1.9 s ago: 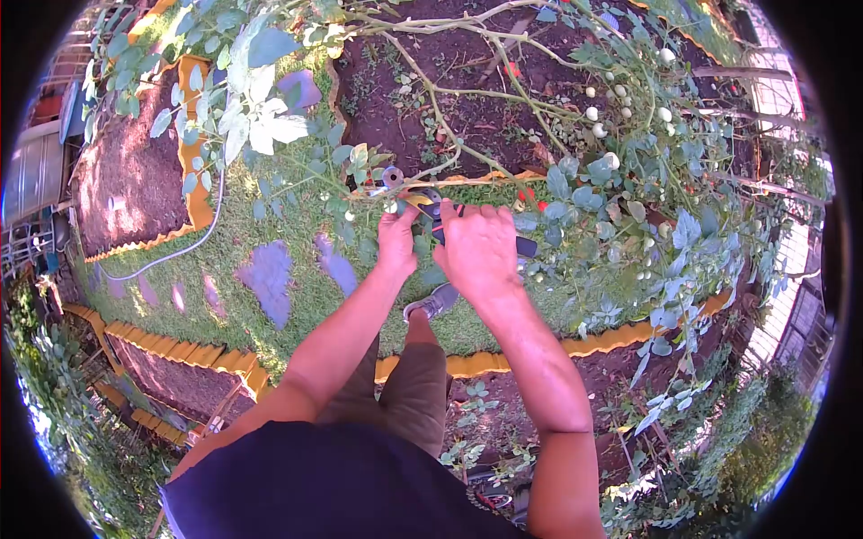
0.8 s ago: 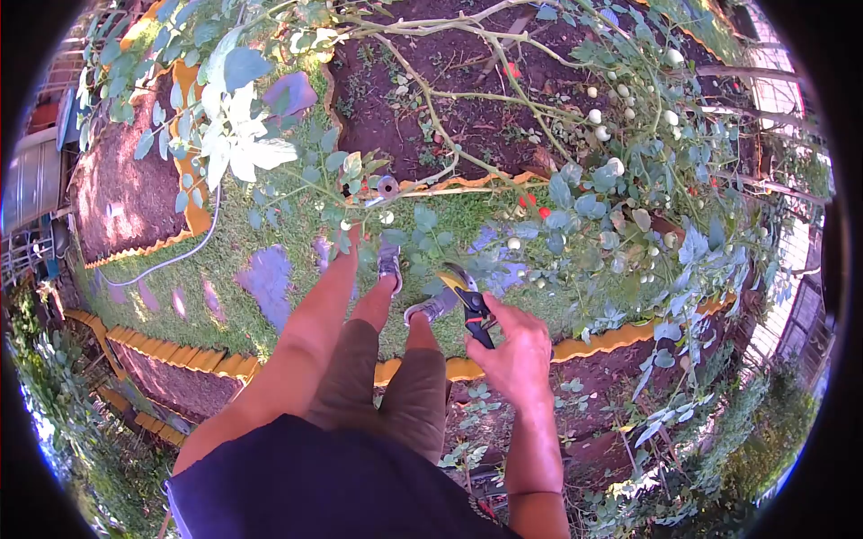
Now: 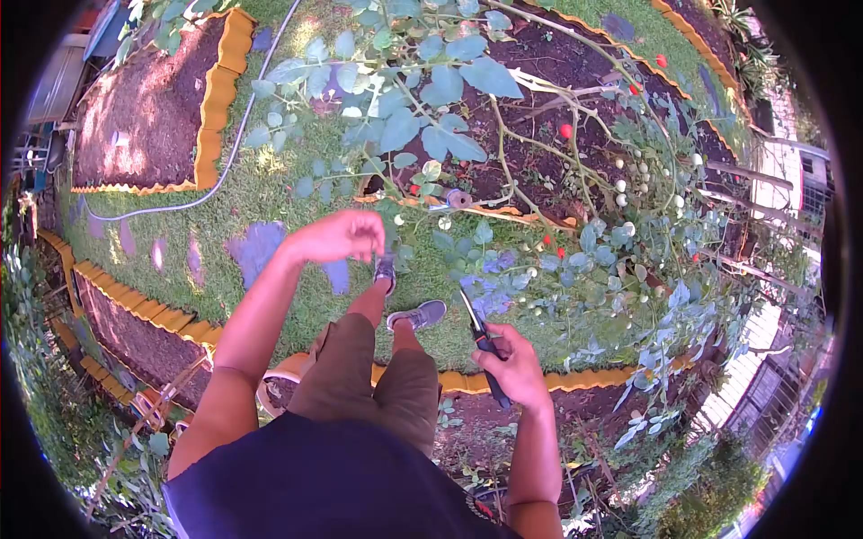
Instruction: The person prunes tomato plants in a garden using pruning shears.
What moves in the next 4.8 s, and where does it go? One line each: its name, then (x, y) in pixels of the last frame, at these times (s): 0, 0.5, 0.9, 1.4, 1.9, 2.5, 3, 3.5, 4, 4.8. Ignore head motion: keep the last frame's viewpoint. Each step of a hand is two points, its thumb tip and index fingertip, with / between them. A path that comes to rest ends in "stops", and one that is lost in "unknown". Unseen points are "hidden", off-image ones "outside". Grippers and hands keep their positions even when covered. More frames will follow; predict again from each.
black pruning shears: (485, 345) (395, 264) (400, 254) (412, 245) (401, 241) (395, 232) (375, 260) (391, 343) (431, 371) (479, 445)
left hand: (373, 247)/(383, 247) (435, 171)/(440, 155) (416, 184)/(426, 177) (421, 194)/(424, 187) (422, 186)/(439, 182) (403, 198)/(417, 188) (435, 148)/(440, 129) (425, 155)/(442, 140) (370, 354)/(371, 334) (317, 393)/(312, 379)
right hand: (476, 354)/(484, 332) (416, 255)/(386, 262) (423, 245)/(394, 251) (429, 241)/(401, 245) (422, 234)/(392, 237) (425, 219)/(397, 218) (384, 254)/(372, 262) (400, 335)/(390, 338) (429, 363)/(433, 355) (478, 442)/(482, 441)

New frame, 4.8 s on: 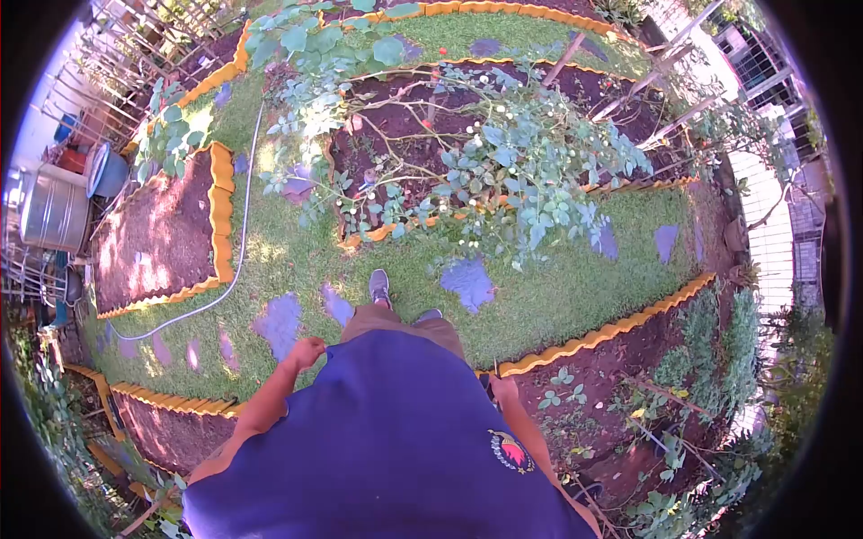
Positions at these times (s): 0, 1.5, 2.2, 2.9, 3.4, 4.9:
black pruning shears: (494, 384) (411, 371) (452, 275) (467, 185) (463, 168) (471, 185)
left hand: (326, 348)/(322, 345) (267, 316)/(270, 312) (450, 141)/(449, 131) (458, 166)/(462, 162) (462, 158)/(463, 157) (474, 156)/(465, 156)
right hand: (489, 378)/(496, 383) (400, 381)/(415, 383) (441, 275)/(463, 275) (463, 179)/(471, 186) (466, 157)/(464, 168) (467, 177)/(476, 187)

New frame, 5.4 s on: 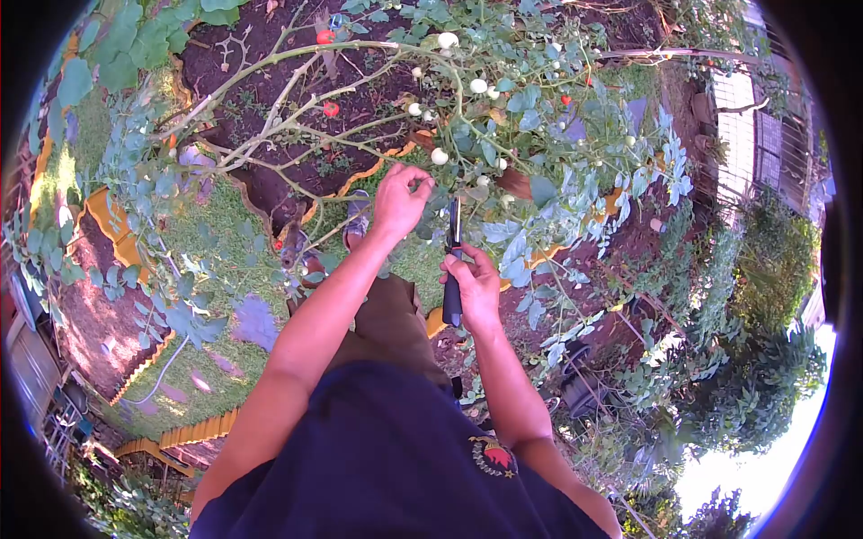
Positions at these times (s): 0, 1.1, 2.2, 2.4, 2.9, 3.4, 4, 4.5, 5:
black pruning shears: (453, 256) (446, 231) (434, 295) (432, 311) (427, 309) (420, 306) (443, 305) (435, 312) (414, 368)
tomato sprig with a withered leaf: hidden (424, 178) (332, 118) (221, 20) (243, 14) outside hidden hidden hidden
left hand: (430, 183)/(426, 182) (433, 177)/(428, 175) (331, 130)/(328, 128) (220, 27)/(220, 21) (213, 5)/(184, 3) (191, 0)/outside outside (339, 404)/(338, 368) (257, 423)/(272, 409)
right hand: (449, 258)/(459, 246) (435, 228)/(451, 219) (423, 305)/(438, 281) (422, 320)/(438, 299) (418, 324)/(432, 304) (412, 315)/(427, 295) (434, 322)/(443, 303) (428, 334)/(440, 311) (404, 373)/(419, 367)

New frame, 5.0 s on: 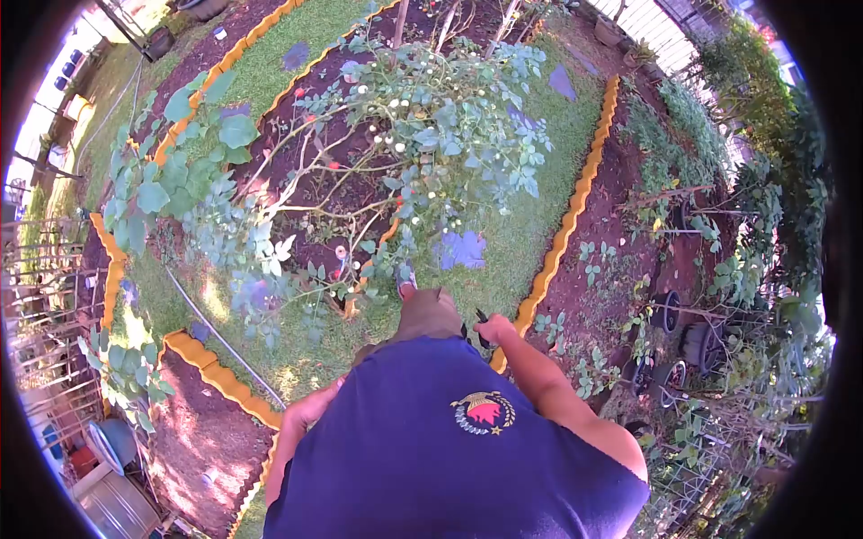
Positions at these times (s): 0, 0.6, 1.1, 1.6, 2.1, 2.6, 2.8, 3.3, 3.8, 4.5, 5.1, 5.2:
black pruning shears: (483, 325) (476, 383) (517, 381) (561, 365) (546, 352) (530, 383) (537, 365) (543, 226) (505, 179) (499, 175) (549, 175) (549, 168)
left hand: (339, 379)/(356, 380) (337, 428)/(348, 424) (411, 419)/(406, 411) (461, 407)/(441, 399) (416, 426)/(407, 421) (392, 455)/(388, 451) (387, 422)/(377, 416) (485, 261)/(478, 251) (480, 162)/(473, 153) (480, 155)/(478, 153) (503, 146)/(499, 153) (506, 147)/(501, 153)
right hand: (474, 328)/(489, 325) (467, 391)/(477, 388) (514, 380)/(523, 379) (559, 361)/(562, 365) (543, 356)/(545, 358) (525, 381)/(532, 381) (534, 352)/(531, 362) (545, 220)/(534, 222) (504, 172)/(499, 176) (499, 168)/(494, 170) (550, 177)/(546, 169) (551, 170)/(543, 163)

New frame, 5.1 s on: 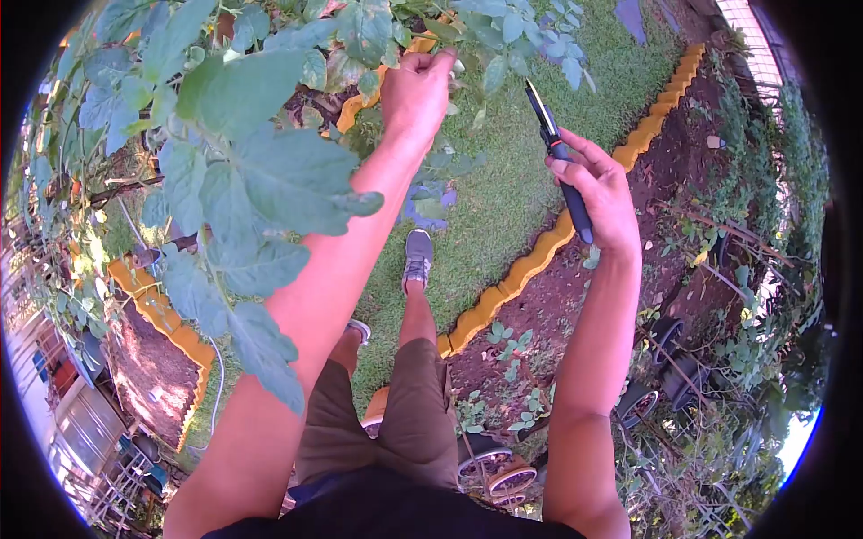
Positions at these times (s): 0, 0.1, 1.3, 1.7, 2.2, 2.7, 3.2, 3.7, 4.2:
black pruning shears: (558, 154) (566, 134) (518, 89) (526, 160) (489, 296) (445, 344) (429, 363) (416, 367) (420, 372)
small yellowish tomato sprig: (445, 40) (450, 40) (441, 71) (414, 114) (402, 236) (249, 325) hidden hidden hidden
left hand: (450, 53)/(444, 70) (463, 57)/(452, 70) (451, 71)/(444, 76) (414, 120)/(410, 114) (393, 234)/(395, 226) (244, 327)/(244, 313) (118, 180)/(119, 164) (125, 159)/(129, 124) (115, 155)/(117, 146)
right hand: (557, 164)/(557, 134) (568, 142)/(558, 117) (528, 96)/(512, 78) (536, 168)/(513, 147) (498, 301)/(484, 284) (451, 344)/(444, 340) (433, 361)/(428, 359) (417, 366)/(414, 361) (419, 370)/(414, 363)

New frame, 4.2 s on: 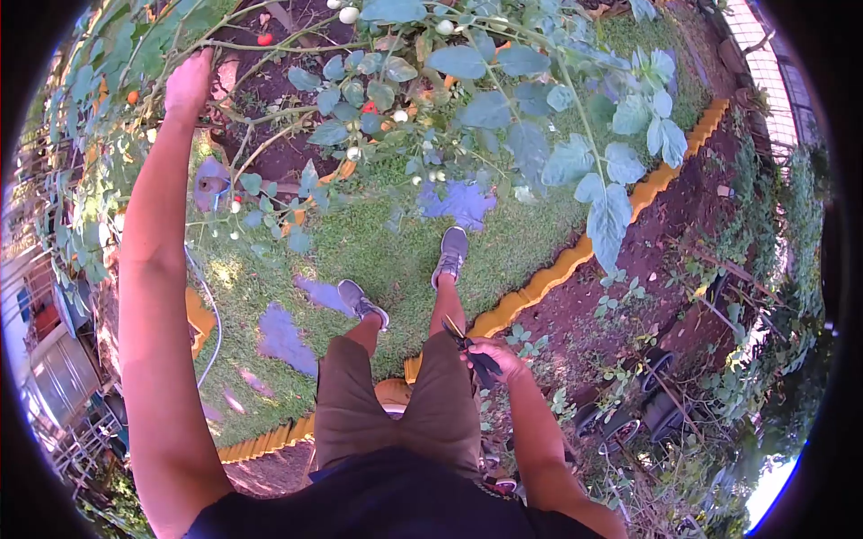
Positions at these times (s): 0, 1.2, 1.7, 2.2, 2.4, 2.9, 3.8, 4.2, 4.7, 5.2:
black pruning shears: (471, 350) (478, 411) (439, 378) (434, 260) (430, 238) (422, 224) (431, 327) (432, 355) (526, 415) (455, 337)
small green tomato sprig: hidden hidden hidden hidden (401, 200) (391, 205) (353, 232) hidden hidden hidden
left hand: (200, 69)/(204, 62) (303, 420)/(296, 404) (304, 401)/(302, 384) (413, 189)/(402, 171) (403, 187)/(397, 173) (391, 189)/(390, 181) (353, 264)/(359, 259) (338, 275)/(338, 265) (325, 437)/(327, 428) (298, 447)/(301, 442)
right hand: (472, 348)/(464, 342) (472, 404)/(473, 400) (434, 379)/(434, 362) (430, 253)/(427, 243) (425, 231)/(422, 225) (416, 208)/(411, 210) (425, 323)/(423, 320) (427, 351)/(428, 352) (512, 405)/(517, 409) (443, 343)/(456, 337)

